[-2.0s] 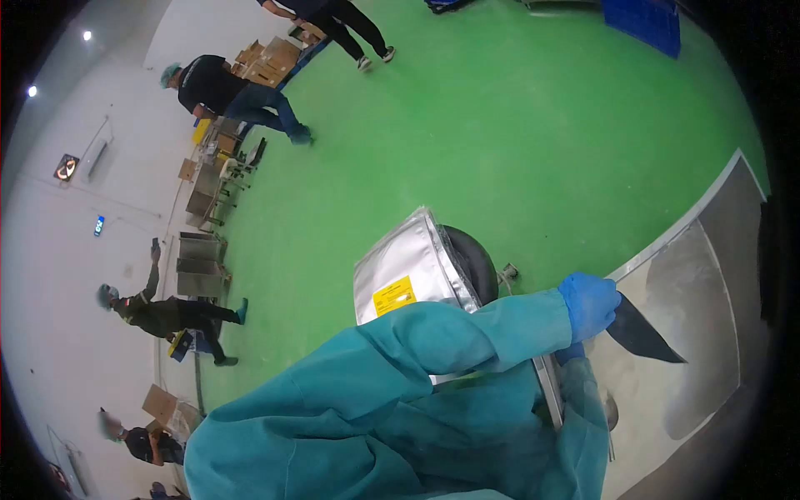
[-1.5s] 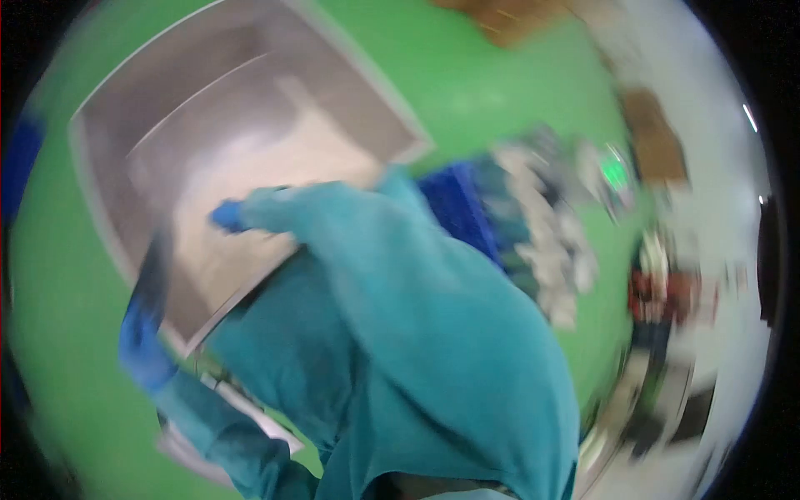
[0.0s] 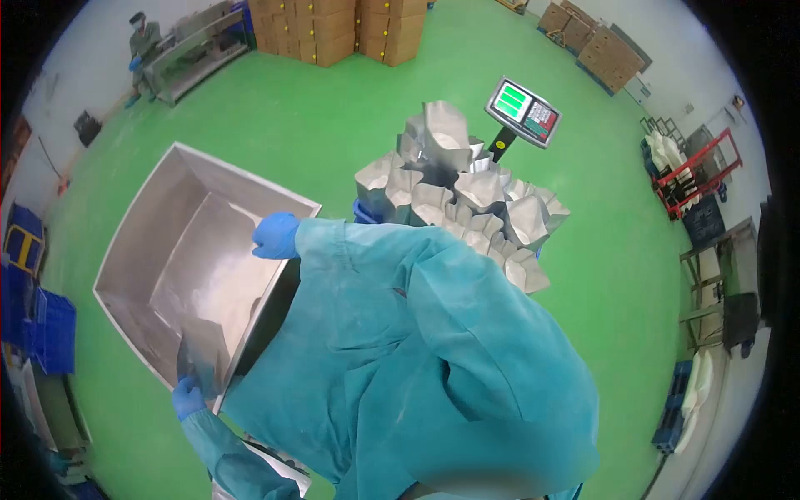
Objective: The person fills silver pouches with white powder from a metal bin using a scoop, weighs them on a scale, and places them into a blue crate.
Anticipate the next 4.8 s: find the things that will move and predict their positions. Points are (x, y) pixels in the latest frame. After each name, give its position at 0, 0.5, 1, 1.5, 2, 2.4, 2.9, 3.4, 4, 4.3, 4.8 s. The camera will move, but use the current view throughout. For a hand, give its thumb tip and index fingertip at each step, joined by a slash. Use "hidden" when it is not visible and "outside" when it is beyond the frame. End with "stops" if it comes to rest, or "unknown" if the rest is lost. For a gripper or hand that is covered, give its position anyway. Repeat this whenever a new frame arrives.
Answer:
metal scoop: (255, 309) (255, 309) (256, 244) (292, 251) (286, 269) (243, 290) (187, 304) (259, 296) (214, 287) (223, 291) (235, 296)
silver foil pouch: (204, 354) (153, 358) (153, 355) (151, 357) (166, 327) (207, 312) (203, 319) (200, 314) (200, 314) (192, 315) (190, 316)
left hand: (193, 387)/(189, 379) (147, 381)/(146, 378) (164, 376)/(162, 373) (164, 379)/(162, 377) (179, 344)/(178, 340) (212, 327)/(208, 327) (199, 332)/(197, 329) (195, 326)/(193, 321) (198, 326)/(191, 317) (191, 324)/(186, 317) (190, 334)/(187, 329)
right hand: (259, 249)/(267, 243) (252, 276)/(260, 266) (264, 240)/(268, 235) (302, 250)/(306, 247) (296, 281)/(294, 278) (252, 271)/(251, 268) (196, 293)/(197, 291) (263, 293)/(265, 292) (217, 264)/(221, 260) (184, 304)/(186, 301) (237, 291)/(239, 287)

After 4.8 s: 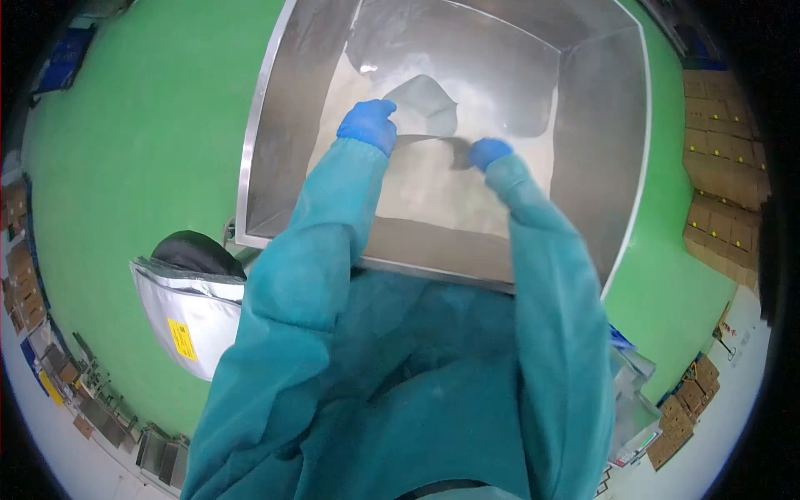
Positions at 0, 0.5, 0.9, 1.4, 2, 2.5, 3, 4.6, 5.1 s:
metal scoop: (458, 152) (405, 190) (470, 123) (466, 99) (475, 182) (466, 109) (465, 201) hidden hidden
silver foil pouch: (418, 110) (418, 112) (409, 108) (413, 114) (414, 115) (413, 116) (414, 125) hidden (598, 456)
left hand: (383, 121)/(388, 107) (384, 123)/(389, 107) (384, 130)/(388, 103) (379, 126)/(380, 104) (384, 127)/(385, 103) (384, 126)/(387, 109) (398, 136)/(396, 135) unknown
right hand: (467, 157)/(470, 154) (412, 196)/(412, 189) (516, 125)/(525, 127) (489, 113)/(499, 115) (511, 183)/(518, 185) (503, 116)/(509, 118) (438, 116)/(447, 109) unknown

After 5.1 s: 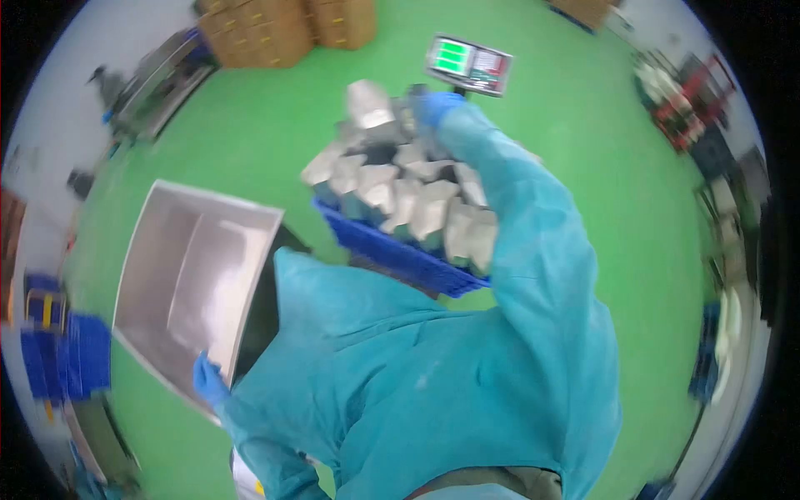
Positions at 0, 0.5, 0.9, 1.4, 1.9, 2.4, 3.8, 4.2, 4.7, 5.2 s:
metal scoop: hidden hidden hidden hidden hidden hidden (240, 309) (226, 300) (220, 244) (430, 88)
silver foil pouch: hidden hidden hidden (253, 463) (252, 461) (208, 366) (192, 364) (192, 357) (197, 343) (226, 321)
left hand: (205, 362)/(203, 353) (236, 317)/(237, 309) (252, 313)/(258, 298) (261, 457)/(260, 462) (260, 460)/(263, 460) (217, 383)/(215, 390) (196, 384)/(192, 382) (195, 376)/(190, 372) (200, 376)/(195, 371) (221, 360)/(214, 351)
right hand: (423, 118)/(422, 112) (442, 127)/(448, 113) (302, 278)/(291, 249) (282, 322)/(280, 308) (291, 326)/(287, 311) (242, 351)/(242, 343) (259, 293)/(265, 282) (246, 277)/(255, 270) (261, 228)/(265, 224) (465, 87)/(474, 90)

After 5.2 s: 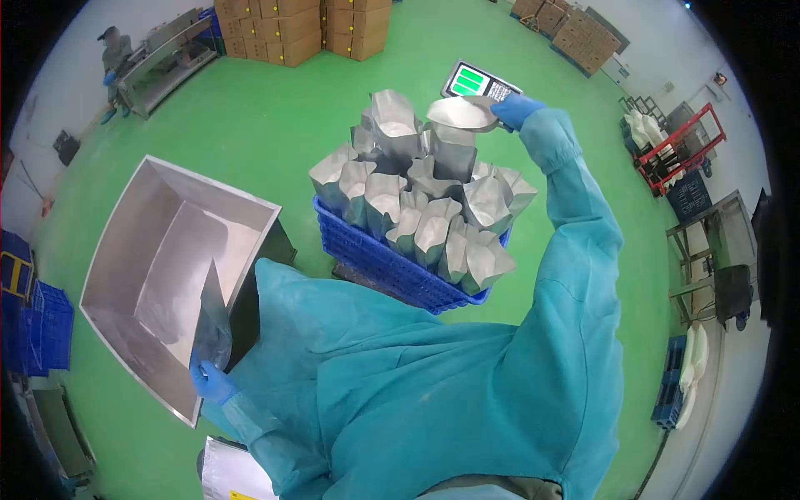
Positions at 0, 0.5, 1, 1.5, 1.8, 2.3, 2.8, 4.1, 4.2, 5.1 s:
metal scoop: (465, 114) (367, 169) (255, 251) (226, 245) (230, 241) (228, 258) (233, 177) (237, 219) (223, 221) (242, 289)
silver foil pouch: (211, 321) (196, 343) (178, 356) (140, 350) (153, 349) (156, 346) (188, 340) (184, 341) (164, 348) (156, 359)
left hand: (203, 364)/(195, 354) (190, 389)/(180, 379) (173, 399)/(164, 390) (142, 365)/(134, 362) (152, 362)/(144, 362) (157, 362)/(149, 360) (186, 360)/(178, 356) (172, 360)/(168, 357) (159, 365)/(153, 362) (154, 388)/(152, 384)
right hand: (489, 118)/(495, 121) (431, 82)/(434, 82) (283, 233)/(287, 230) (234, 238)/(237, 230) (233, 233)/(236, 227) (234, 245)/(245, 242) (257, 167)/(272, 173) (254, 212)/(258, 206) (234, 223)/(241, 210) (247, 285)/(250, 280)

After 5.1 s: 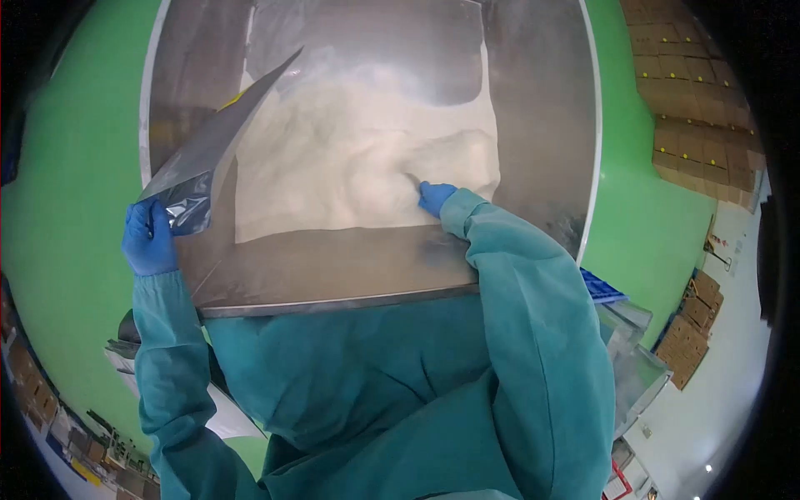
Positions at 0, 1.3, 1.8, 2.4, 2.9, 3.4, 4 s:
metal scoop: (412, 182) (309, 146) (321, 78) (425, 129) (480, 166) (411, 176) (326, 135)
silver foil pouch: (210, 152) (220, 143) (222, 140) (253, 118) (286, 109) (294, 117) (270, 119)
left hand: (156, 207)/(157, 196) (165, 196)/(164, 189) (163, 194)/(162, 183) (206, 147)/(204, 131) (255, 140)/(255, 121) (270, 141)/(271, 119) (292, 153)/(286, 138)
right hand: (425, 193)/(432, 189) (325, 149)/(331, 146) (289, 108)/(293, 107) (443, 129)/(452, 125) (491, 191)/(494, 186) (409, 189)/(406, 183) (366, 139)/(377, 125)

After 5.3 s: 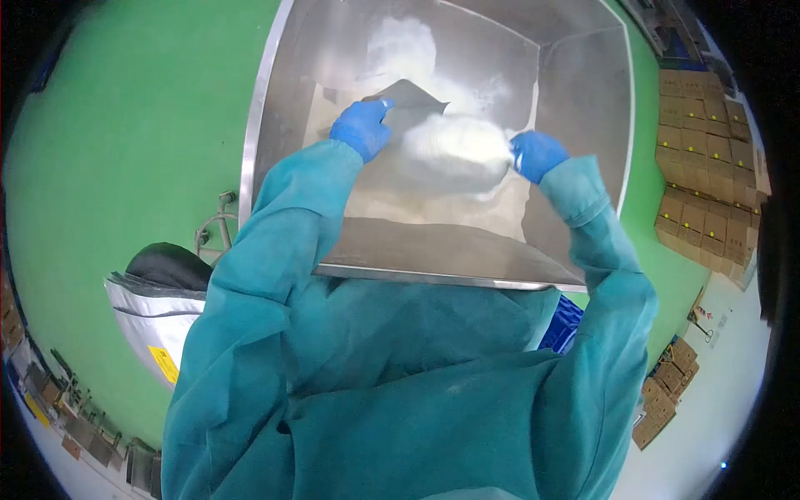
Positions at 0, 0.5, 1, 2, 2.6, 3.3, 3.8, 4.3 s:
metal scoop: (460, 151) (433, 97) hidden hidden (423, 184) (479, 91) (430, 175) (430, 175)
silver foil pouch: (405, 105) (394, 109) (396, 110) (380, 96) (390, 101) (391, 101) (381, 113) (435, 276)
left hand: (379, 124)/(389, 102) (367, 113)/(372, 87) (369, 115)/(371, 92) (366, 107)/(367, 84) (364, 107)/(367, 83) (361, 107)/(364, 82) (368, 108)/(361, 108) (365, 270)/(368, 268)
right hand: (507, 153)/(509, 152) (468, 124)/(463, 112) (386, 180)/(385, 167) (402, 101)/(407, 92) (439, 184)/(445, 183) (503, 115)/(513, 112) (412, 94)/(418, 86) (493, 282)/(494, 262)

